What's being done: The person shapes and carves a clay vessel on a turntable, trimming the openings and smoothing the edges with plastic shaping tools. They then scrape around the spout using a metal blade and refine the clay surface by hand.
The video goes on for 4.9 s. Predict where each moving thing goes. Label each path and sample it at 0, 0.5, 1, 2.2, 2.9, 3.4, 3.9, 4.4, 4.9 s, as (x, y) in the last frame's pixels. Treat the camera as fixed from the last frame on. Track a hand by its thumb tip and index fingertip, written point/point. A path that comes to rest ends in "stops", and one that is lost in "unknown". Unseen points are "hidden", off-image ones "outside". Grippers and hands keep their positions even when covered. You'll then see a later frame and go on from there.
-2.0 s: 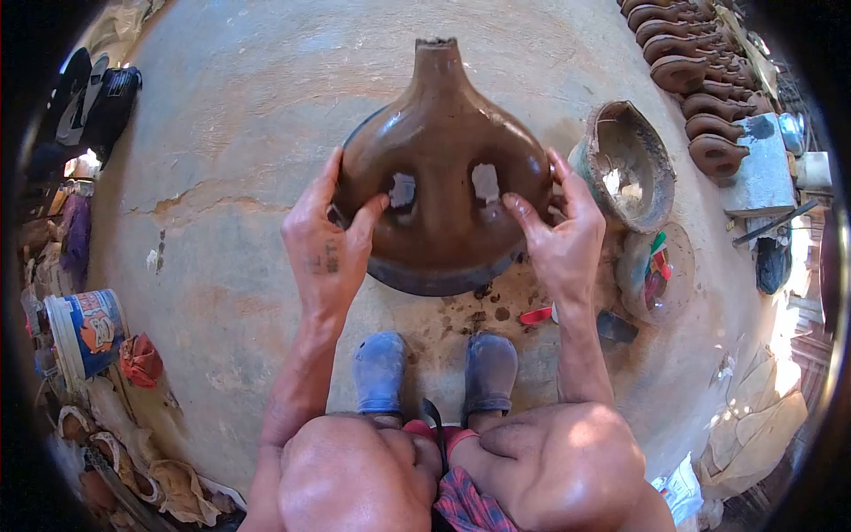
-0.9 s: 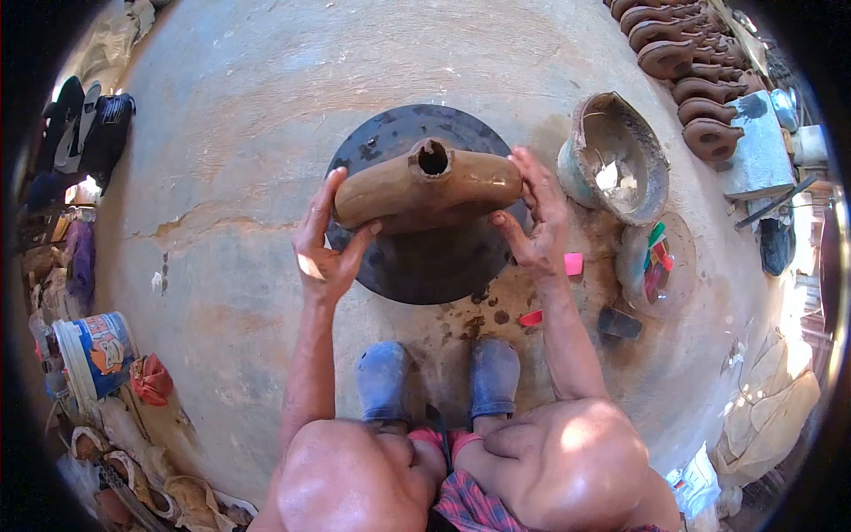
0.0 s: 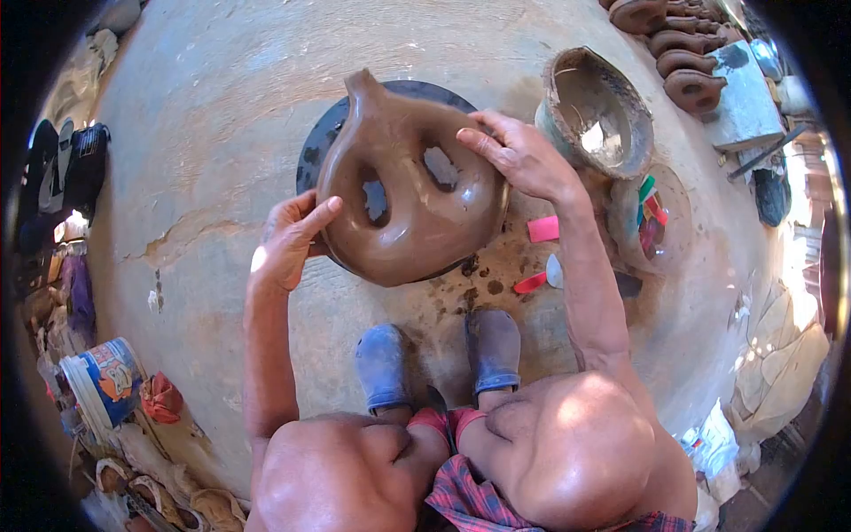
brown clay vessel with two holes: (410, 189) (416, 210) (406, 206) (362, 196) (388, 191) stops
left hand: (339, 199)/(345, 196) (364, 218)/(366, 225) (362, 218)/(349, 224) (301, 211)/(302, 207) (324, 244)/(325, 251) (325, 241)/(327, 251) (321, 243)/(324, 251) stops
right hand: (461, 134)/(472, 123) (452, 153)/(464, 153) (445, 149)/(460, 156) (665, 233)/(663, 233) (652, 233)/(649, 232) (657, 222)/(654, 216) (651, 221)/(647, 219) (646, 220)/(643, 216) (646, 226)/(645, 223)

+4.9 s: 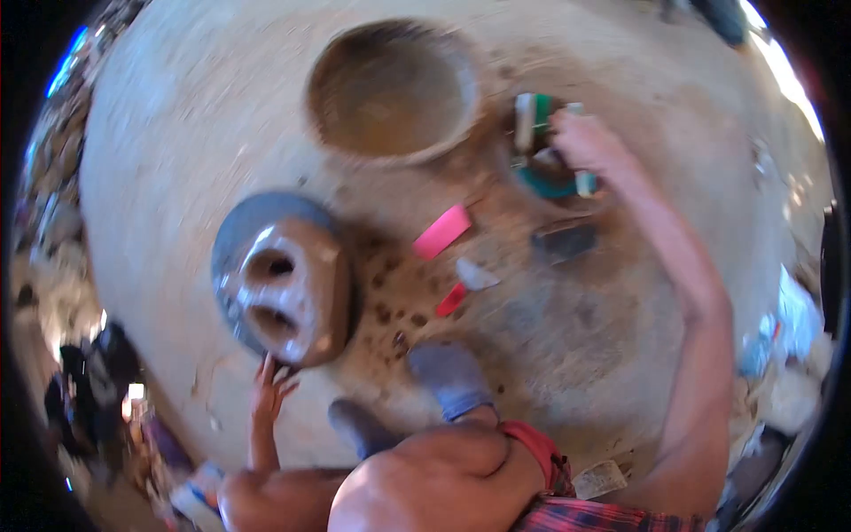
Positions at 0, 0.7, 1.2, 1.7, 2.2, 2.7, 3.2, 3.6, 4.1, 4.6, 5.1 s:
blue-handled carving knife: hidden hidden (588, 111) (563, 169) (365, 278) (355, 272) (351, 273) (350, 275) (352, 280) (352, 288) (353, 300)
left hand: (266, 357)/(277, 352) (273, 357)/(285, 357) (273, 357)/(259, 350) (292, 375)/(291, 375) (317, 355)/(332, 346) (316, 353)/(325, 346) (315, 355)/(324, 346) (312, 355)/(322, 345) stops
right hand: (567, 151)/(565, 147) (544, 153)/(541, 145) (573, 119)/(581, 115) (552, 181)/(560, 178) (381, 289)/(374, 274) (376, 282)/(366, 269) (364, 276)/(364, 270) (365, 278)/(368, 277) (372, 286)/(373, 286) (372, 294)/(374, 293) (372, 306)/(371, 304)

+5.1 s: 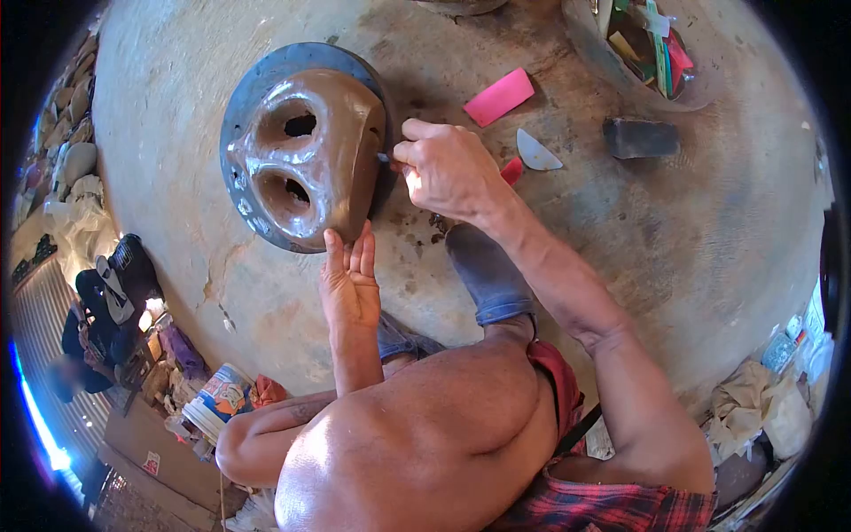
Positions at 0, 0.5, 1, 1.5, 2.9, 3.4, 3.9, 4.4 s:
blue-handled carving knife: (384, 158) (377, 187) (374, 211) (394, 136) (369, 161) (366, 193) (367, 207) (375, 205)
left hand: (323, 233)/(339, 222) (324, 230)/(339, 220) (325, 230)/(342, 220) (328, 226)/(342, 215) (328, 227)/(341, 217) (329, 225)/(343, 214) (330, 222)/(351, 211) (329, 221)/(353, 209)
right hand: (409, 167)/(408, 165) (397, 197)/(401, 192) (390, 219)/(397, 218) (417, 142)/(414, 138) (387, 164)/(394, 161) (391, 199)/(394, 196) (389, 220)/(393, 217) (393, 218)/(398, 215)

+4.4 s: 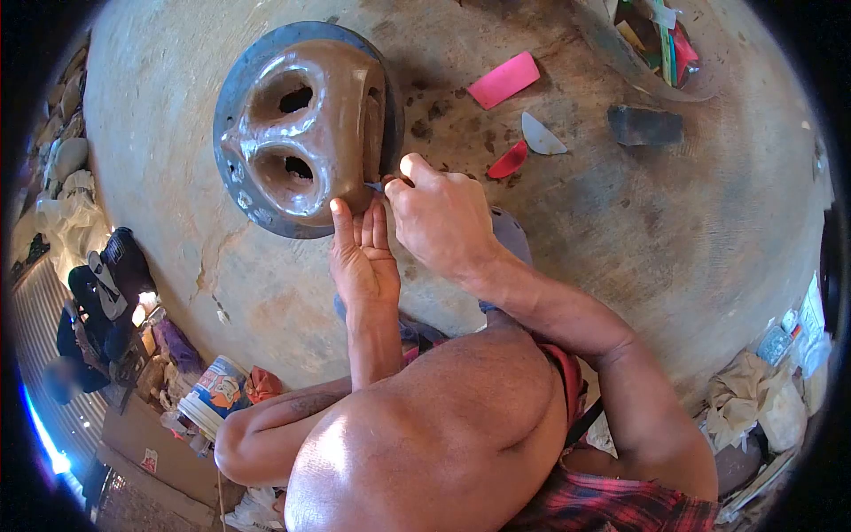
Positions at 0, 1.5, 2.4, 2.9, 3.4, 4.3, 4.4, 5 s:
blue-handled carving knife: (378, 186) (390, 171) (483, 107) (442, 85) (417, 156) (605, 174) stops
pink rectangular plastic scraper: (504, 80) (504, 80) (504, 80) (504, 80) (504, 80) (503, 80) (528, 80) (363, 47)
strip of brown clay: hidden (380, 124) (401, 94) (472, 60) (466, 70) stops
right hand: (397, 200)/(401, 197) (404, 193)/(411, 182) (468, 121)/(481, 96) (426, 96)/(426, 68) (395, 178)/(420, 147) (505, 83)/(538, 69) (515, 81)/(540, 74) (388, 67)/(380, 54)

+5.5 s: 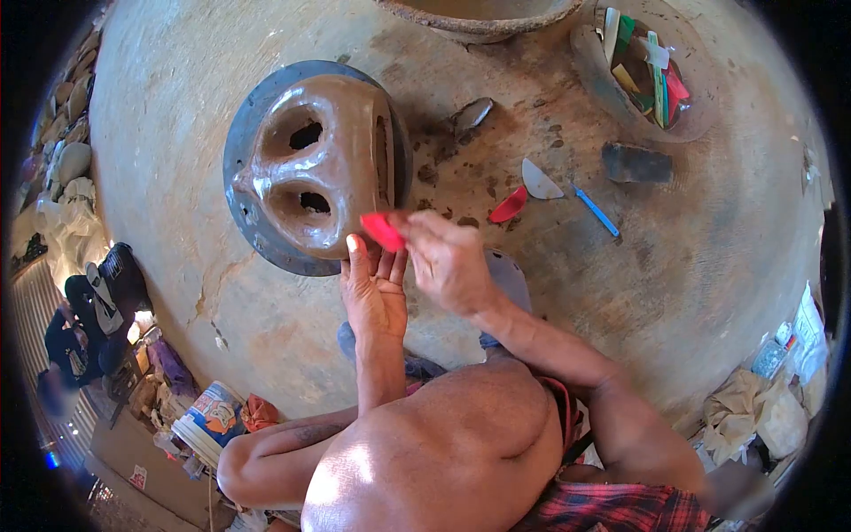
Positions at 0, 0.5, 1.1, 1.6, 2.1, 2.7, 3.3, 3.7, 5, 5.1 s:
brown clay vessel with two holes: (319, 166) (318, 167) (324, 172) (324, 172) (324, 172) (324, 172) (324, 182) (324, 181) (261, 173) (268, 176)
pink rectangular plastic scraper: (383, 230) (385, 221) (507, 180) (552, 165) (561, 154) (574, 151) stops
left hand: (348, 240)/(355, 230) (346, 240)/(360, 230) (391, 245)/(361, 241) (390, 254)/(363, 259) (453, 265)/(464, 261) (248, 289)/(241, 284) (294, 256)/(285, 251) (294, 250)/(291, 239) (260, 258)/(215, 261) (267, 259)/(218, 264)
right hand: (412, 243)/(396, 224) (411, 236)/(399, 216) (513, 187)/(510, 177) (552, 179)/(555, 177) (561, 163)/(569, 152) (464, 115)/(462, 98) (352, 116)/(375, 91) (310, 143)/(333, 104) (282, 150)/(276, 81) (291, 151)/(283, 83)

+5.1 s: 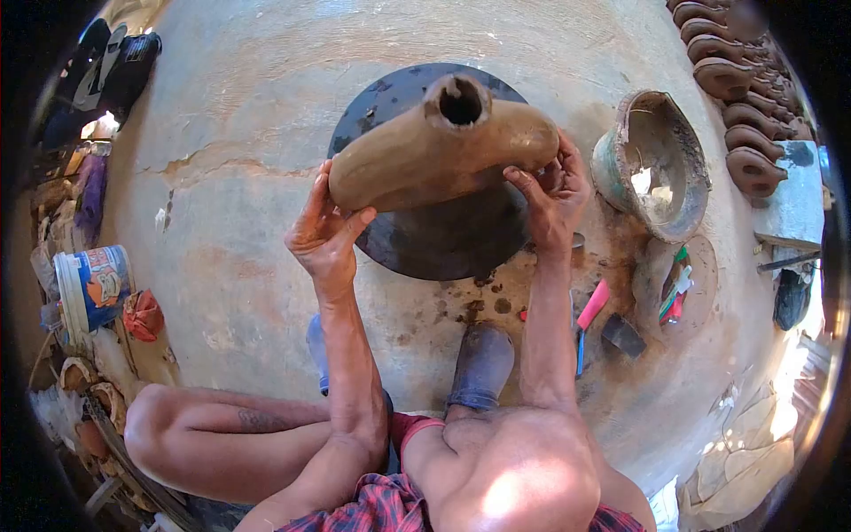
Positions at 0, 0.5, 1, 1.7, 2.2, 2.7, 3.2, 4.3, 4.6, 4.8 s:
brown clay vessel with two holes: (443, 152) (444, 165) (416, 152) (448, 154) (464, 166) (462, 164) (459, 163) (460, 161) (462, 164) (453, 159)
blue-handled carving knife: (580, 351) (580, 351) (580, 351) (585, 353) (512, 176) (500, 156) (490, 170) (488, 177) (493, 167) (496, 160)
left hand: (371, 213)/(325, 169) (376, 217)/(321, 170) (333, 207)/(328, 120) (398, 211)/(399, 135) (465, 199)/(452, 139) (460, 199)/(449, 138) (453, 198)/(457, 106) (447, 197)/(459, 127) (455, 197)/(460, 136) (442, 193)/(443, 131)
right hand: (506, 170)/(546, 122) (511, 188)/(547, 132) (630, 333)/(626, 337) (584, 367)/(589, 365) (541, 214)/(537, 187) (520, 192)/(520, 184) (511, 192)/(505, 187) (510, 201)/(508, 186) (514, 192)/(504, 191) (517, 187)/(503, 189)

